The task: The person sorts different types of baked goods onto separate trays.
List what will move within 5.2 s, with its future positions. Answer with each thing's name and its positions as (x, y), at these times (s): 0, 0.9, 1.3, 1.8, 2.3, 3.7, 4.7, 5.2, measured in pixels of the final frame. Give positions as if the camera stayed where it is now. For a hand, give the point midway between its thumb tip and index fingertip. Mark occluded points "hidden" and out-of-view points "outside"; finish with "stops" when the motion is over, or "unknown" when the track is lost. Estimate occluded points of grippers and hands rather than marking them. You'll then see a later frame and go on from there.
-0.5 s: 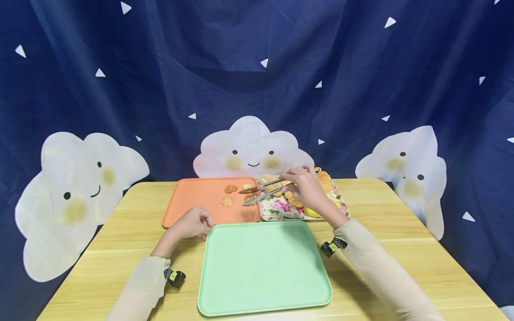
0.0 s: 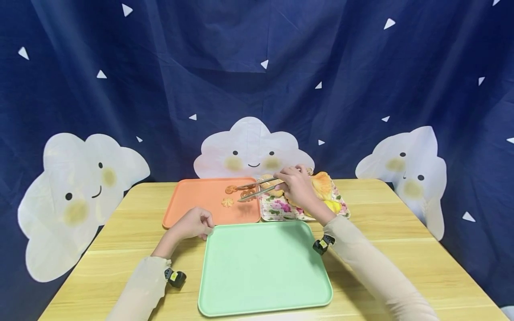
metal tongs: (263, 186) (260, 190) (260, 191) (259, 191) (259, 192) (302, 177) (353, 183) (354, 187)
right hand: (272, 181) (267, 187) (267, 188) (267, 190) (267, 189) (312, 184) (361, 190) (363, 197)

